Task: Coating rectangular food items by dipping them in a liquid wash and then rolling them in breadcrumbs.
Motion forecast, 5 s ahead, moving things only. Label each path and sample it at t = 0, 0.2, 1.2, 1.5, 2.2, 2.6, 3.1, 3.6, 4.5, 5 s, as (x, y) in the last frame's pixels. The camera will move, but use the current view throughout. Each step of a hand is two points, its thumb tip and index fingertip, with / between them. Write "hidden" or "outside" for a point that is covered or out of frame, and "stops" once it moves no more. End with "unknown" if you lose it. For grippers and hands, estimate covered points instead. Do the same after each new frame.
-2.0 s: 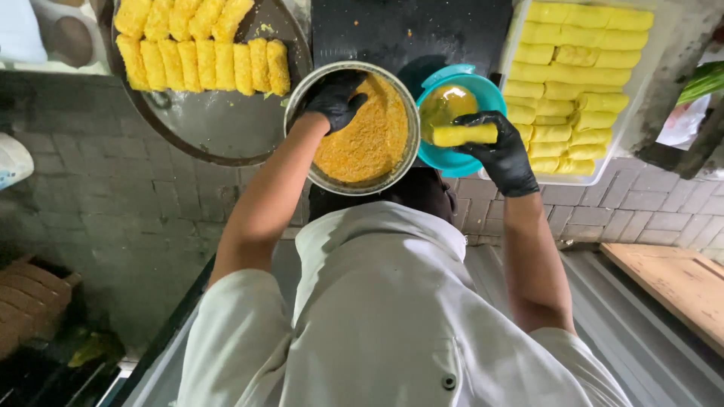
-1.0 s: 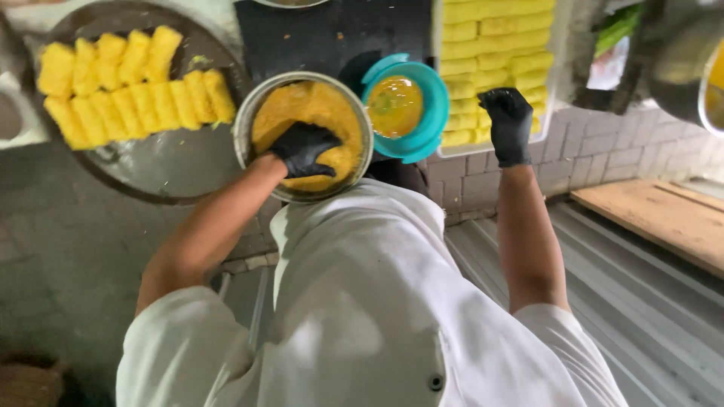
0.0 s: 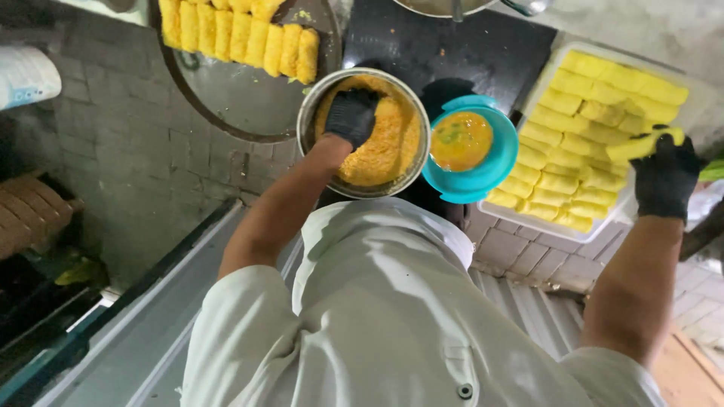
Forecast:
yellow food roll: hidden (363, 126) outside outside outside stops
yellow food roll: (643, 145) (559, 157) (458, 118) (460, 125) (439, 143) (453, 150) (365, 157) hidden hidden (369, 121)
yellow food roll: (605, 181) (605, 181) (605, 181) (605, 181) (605, 181) (605, 181) (605, 181) (605, 181) (597, 176) (465, 135)
left hand: (372, 111)/(376, 96) (358, 138)/(357, 113) outside (290, 3)/outside (349, 139)/(354, 130) (371, 121)/(378, 103) (398, 106)/(404, 86) (370, 164)/(384, 158) (385, 133)/(386, 92) (370, 128)/(368, 108)
right hand: (663, 135)/(658, 128) (574, 150)/(557, 130) (472, 124)/(461, 124) (448, 133)/(467, 118) (439, 142)/(450, 135) (438, 149)/(445, 136) (370, 167)/(369, 166) (473, 197)/(468, 191) (595, 178)/(606, 162) (463, 145)/(474, 129)

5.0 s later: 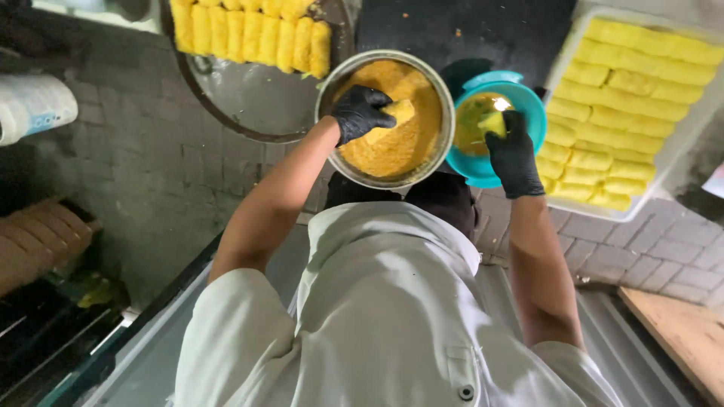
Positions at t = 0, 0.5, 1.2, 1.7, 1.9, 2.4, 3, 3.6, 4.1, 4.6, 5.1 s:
yellow food roll: (390, 116) (280, 43) (177, 56) (191, 70) stops
yellow food roll: (492, 123) (473, 115) (476, 104) (462, 134) (481, 145) (488, 126) (484, 125) (386, 138) (406, 134) (406, 134) hidden
left hand: (393, 123)/(388, 104) (284, 54)/(272, 29) (185, 55)/(179, 65) (283, 99)/(281, 84) (351, 118)/(355, 104) (394, 117)/(396, 100) (383, 112)/(382, 97) (413, 83)/(411, 69) (430, 138)/(427, 135) (369, 149)/(371, 111) (382, 156)/(426, 127)
right hand: (491, 134)/(502, 116) (473, 121)/(488, 105) (489, 109)/(479, 106) (469, 131)/(471, 131) (489, 162)/(485, 141) (457, 138)/(470, 108) (473, 126)/(484, 109) (395, 148)/(401, 137) (529, 190)/(525, 192) (608, 187)/(612, 182) (621, 189)/(619, 154)

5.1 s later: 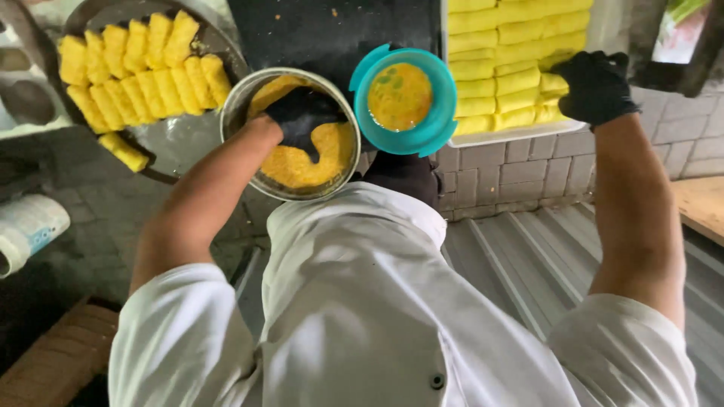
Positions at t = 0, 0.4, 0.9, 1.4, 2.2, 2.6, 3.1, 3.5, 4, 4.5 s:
yellow food roll: hidden hidden hidden hidden (146, 149) (121, 130) (132, 136) stops
yellow food roll: (554, 83) (557, 81) (576, 63) (395, 84) (415, 116) (410, 105) (407, 97) (378, 123) (305, 148) (307, 121)
left hand: (316, 161)/(346, 116) (315, 163)/(334, 109) (335, 143)/(317, 110) (314, 112)/(298, 76) (149, 147)/(142, 142) (119, 127)/(108, 137) (187, 138)/(177, 131) (305, 97)/(307, 78) (333, 108)/(337, 101) (319, 165)/(327, 132)
right hand: (565, 99)/(549, 64) (556, 95)/(547, 65) (565, 64)/(562, 50) (400, 97)/(404, 76) (387, 119)/(382, 115) (390, 111)/(394, 103) (382, 107)/(379, 90) (365, 124)/(368, 117) (373, 169)/(374, 162) (544, 106)/(544, 85)

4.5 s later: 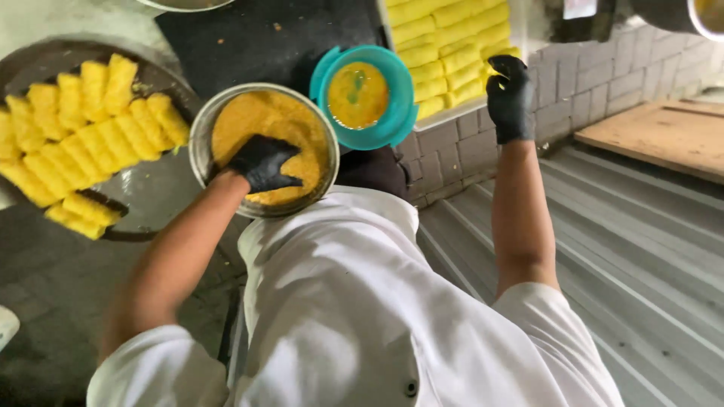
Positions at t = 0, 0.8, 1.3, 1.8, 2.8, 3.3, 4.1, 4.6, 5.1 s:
yellow food roll: (279, 145) (273, 103) (274, 108) (111, 209) (103, 199) stops
yellow food roll: (501, 55) (493, 55) (493, 36) (354, 117) (341, 97) (345, 95) (357, 113) (341, 96) (342, 106)
left hand: (302, 185)/(300, 151) (278, 138)/(261, 102) (282, 123)/(267, 112) (110, 203)/(105, 206) (240, 181)/(233, 167) (271, 165)/(268, 155) stops
right hand: (493, 81)/(488, 62) (493, 73)/(483, 53) (493, 51)/(494, 31) (342, 120)/(332, 106) (340, 106)/(337, 88) (350, 105)/(346, 83) (353, 103)/(356, 95) (330, 107)/(339, 89) (333, 127)/(334, 98)

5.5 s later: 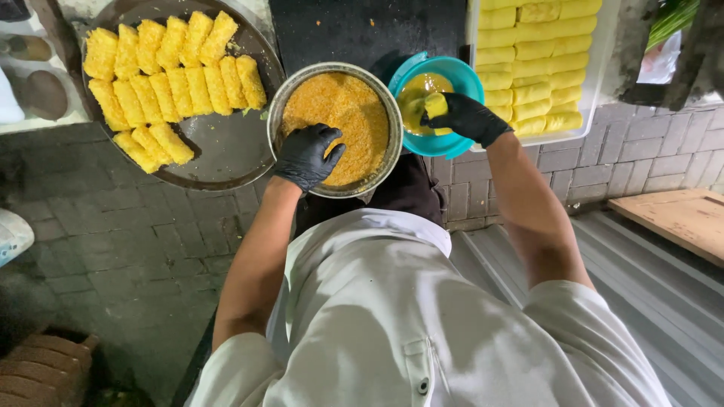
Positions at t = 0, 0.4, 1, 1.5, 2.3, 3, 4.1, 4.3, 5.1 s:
yellow food roll: (437, 111) (446, 109) (360, 143) (343, 160) (347, 127) (351, 99) (180, 125) (177, 137) (188, 136)
yellow food roll: (563, 121) (563, 121) (563, 121) (563, 121) (555, 119) (559, 94) (416, 82) (421, 109) (429, 104)
left hand: (344, 145)/(342, 135) (338, 132)/(333, 119) (353, 97)/(349, 81) (377, 150)/(376, 143) (376, 137)/(354, 119) (347, 109)/(345, 84) (188, 136)/(168, 130) (195, 153)/(174, 141) (337, 113)/(337, 92)
right hand: (421, 132)/(419, 111) (451, 116)/(455, 98) (362, 158)/(359, 154) (482, 141)/(487, 142) (549, 126)/(553, 109) (533, 105)/(542, 74) (407, 97)/(397, 98) (420, 109)/(420, 100) (427, 112)/(427, 95)

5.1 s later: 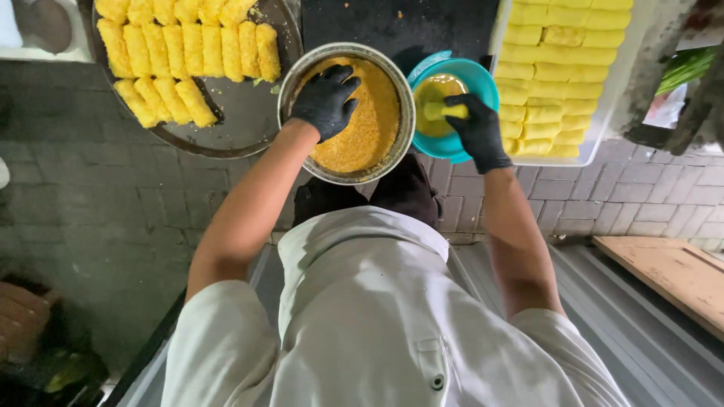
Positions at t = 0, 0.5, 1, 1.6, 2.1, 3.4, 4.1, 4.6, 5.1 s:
yellow food roll: (446, 111) (355, 144) hidden hidden hidden (195, 84) (209, 97) stops
yellow food roll: (543, 114) (543, 114) (543, 114) (543, 114) (545, 121) (428, 84) (438, 120) (450, 107) (356, 128)
left hand: (353, 103)/(357, 83) (384, 83)/(380, 68) (373, 156)/(380, 138) (399, 132)/(380, 108) (379, 97)/(366, 77) (197, 81)/(180, 82) (253, 91)/(248, 78) (355, 81)/(351, 60) (391, 92)/(379, 88)
right hand: (443, 118)/(446, 101) (378, 166)/(368, 161) (523, 159)/(509, 157) (555, 129)/(566, 100) (544, 127)/(548, 110) (426, 91)/(425, 93) (445, 129)/(445, 108) (452, 114)/(456, 97) (382, 158)/(372, 154)

